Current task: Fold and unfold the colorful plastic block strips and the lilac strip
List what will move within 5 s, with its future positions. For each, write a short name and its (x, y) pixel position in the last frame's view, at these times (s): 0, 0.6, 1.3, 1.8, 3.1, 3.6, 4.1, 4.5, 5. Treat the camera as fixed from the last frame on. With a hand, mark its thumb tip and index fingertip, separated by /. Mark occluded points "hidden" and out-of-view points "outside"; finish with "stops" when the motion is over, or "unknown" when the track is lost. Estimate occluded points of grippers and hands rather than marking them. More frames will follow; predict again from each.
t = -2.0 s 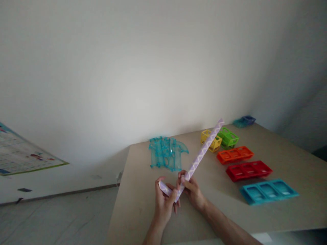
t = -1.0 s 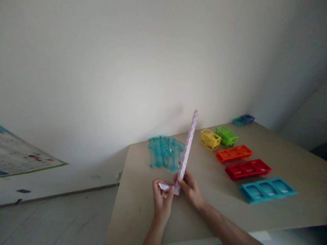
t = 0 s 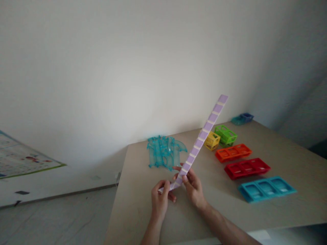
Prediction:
lilac twist snake strip: (197, 148) (201, 150) (185, 155) (163, 132) (161, 135) stops
orange plastic block strip: (234, 152) (234, 152) (234, 152) (234, 152) (234, 152) (232, 153) (211, 165) (194, 171) (197, 176)
red plastic block strip: (247, 168) (247, 168) (247, 168) (247, 168) (247, 168) (239, 163) (215, 178) (199, 185) (203, 190)
blue plastic block strip: (267, 189) (267, 189) (267, 189) (267, 189) (267, 189) (242, 178) (215, 195) (201, 202) (204, 208)
left hand: (169, 181)/(171, 186) (164, 178)/(168, 180) (180, 194)/(182, 192) (174, 184)/(176, 190) (176, 187)/(177, 192) (175, 186)/(176, 190) (178, 190)/(178, 184) (179, 193)/(175, 176) (172, 185)/(171, 174)
right hand: (184, 175)/(181, 164) (183, 176)/(180, 168) (181, 177)/(179, 165) (178, 137)/(173, 131) (245, 179)/(251, 162) (234, 165)/(239, 153) (211, 188)/(210, 173) (209, 187)/(210, 169) (215, 195)/(213, 176)

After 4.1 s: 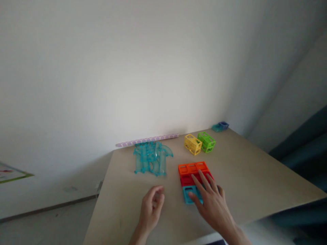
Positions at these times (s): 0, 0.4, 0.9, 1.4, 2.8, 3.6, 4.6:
orange plastic block strip: (193, 168) (178, 174) (180, 179) (173, 190) (168, 190) stops
red plastic block strip: (193, 179) (180, 186) (182, 191) (175, 205) stops
blue plastic block strip: (193, 195) (181, 202) (184, 209) (178, 227) (171, 230) stops
yellow plastic block strip: (193, 144) (193, 144) (193, 144) (193, 144) (192, 148) (162, 211) (136, 229)
green plastic block strip: (206, 142) (206, 142) (206, 142) (206, 142) (199, 142) (161, 189) (154, 214)
left hand: (163, 195)/(163, 188) (163, 198)/(161, 181) (157, 190)/(157, 179) (159, 198)/(156, 183) (156, 204)/(152, 187) (161, 224)/(153, 188) (123, 229)/(141, 206)
right hand: (193, 191)/(193, 176) (191, 190)/(192, 172) (196, 197)/(195, 179) (192, 212)/(191, 190) (192, 152)/(201, 142) (168, 226)/(169, 179) (207, 244)/(176, 210)

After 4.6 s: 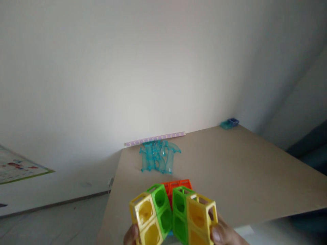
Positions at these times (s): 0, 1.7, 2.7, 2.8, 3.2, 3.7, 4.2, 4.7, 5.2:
orange plastic block strip: (177, 184) (176, 187) (195, 204) (195, 204) (191, 204) (189, 204) (184, 188) stops
red plastic block strip: (170, 196) (178, 202) (183, 207) (182, 208) (180, 209) (176, 209) (171, 213) stops
blue plastic block strip: (171, 233) (180, 222) (171, 212) (172, 213) (168, 212) (165, 211) (163, 212) stops
yellow plastic block strip: (146, 221) (135, 191) (150, 186) (150, 186) (150, 186) (151, 183) (150, 187) hidden hidden
green plastic block strip: (162, 208) (123, 202) (135, 193) (135, 193) (135, 193) (137, 186) stops
left hand: (134, 221)/(150, 201) (129, 207)/(126, 195) (176, 229)/(173, 208) (175, 225)/(173, 205) (146, 212)/(150, 202) (135, 197)/(140, 187) (138, 201)/(147, 189) (139, 200)/(147, 189) (140, 199)/(147, 189)
right hand: (216, 240)/(184, 206) (190, 212)/(186, 193) unknown

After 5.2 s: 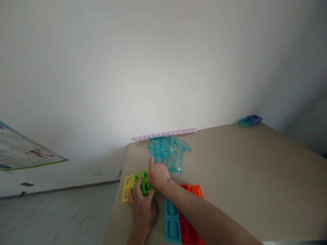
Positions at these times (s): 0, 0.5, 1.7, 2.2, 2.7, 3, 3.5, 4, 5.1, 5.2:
orange plastic block strip: (197, 193) (197, 193) (197, 193) (197, 193) (197, 193) (197, 193) (197, 193) (200, 210) (225, 214) (227, 214)
red plastic block strip: (185, 223) (185, 223) (185, 223) (185, 223) (185, 223) (185, 223) (185, 223) (184, 212) (208, 211) (210, 211)
blue plastic block strip: (172, 210) (172, 210) (172, 210) (172, 210) (172, 210) (172, 210) (172, 210) (171, 215) (192, 214) (194, 214)
green plastic block strip: (143, 182) (142, 183) (138, 191) stops
left hand: (148, 196)/(155, 186) (149, 194)/(155, 186) (149, 197)/(152, 192) (150, 195)/(152, 191) (151, 195)/(152, 191) (150, 194)/(151, 187) (150, 195)/(153, 188) (203, 199)/(211, 196) (202, 198)/(208, 194) (202, 197)/(208, 195)

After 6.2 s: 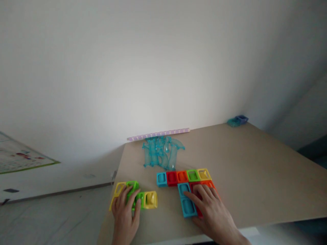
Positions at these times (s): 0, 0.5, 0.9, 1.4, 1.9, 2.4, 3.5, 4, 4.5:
yellow plastic block strip: (151, 199) (172, 197) (172, 195) stops
green plastic block strip: (136, 196) (158, 198) (161, 191) stops
left hand: (137, 200)/(139, 191) (162, 200)/(157, 182) (155, 207)/(155, 177) (156, 207)/(155, 172) (156, 204)/(154, 175) (141, 205)/(136, 185) (194, 190)/(199, 186) (194, 188)/(199, 185) (194, 187)/(199, 184)
right hand: (196, 210)/(184, 193) (196, 214)/(183, 195) (175, 218)/(164, 186) (171, 205)/(162, 183) (163, 199)/(161, 186) (163, 198)/(161, 182) (196, 220)/(185, 209) (195, 215)/(186, 210) (195, 222)/(191, 225)

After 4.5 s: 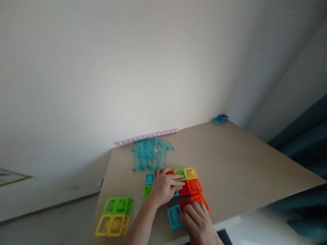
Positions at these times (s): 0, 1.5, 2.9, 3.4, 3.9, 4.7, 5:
left hand: (183, 186)/(188, 183) (120, 222)/(110, 204) unknown
right hand: (185, 221)/(181, 225) (159, 219)/(153, 217) (205, 238)/(184, 209) (206, 207)/(195, 193) (196, 238)/(189, 225) (189, 234)/(196, 240) (186, 233)/(194, 238)

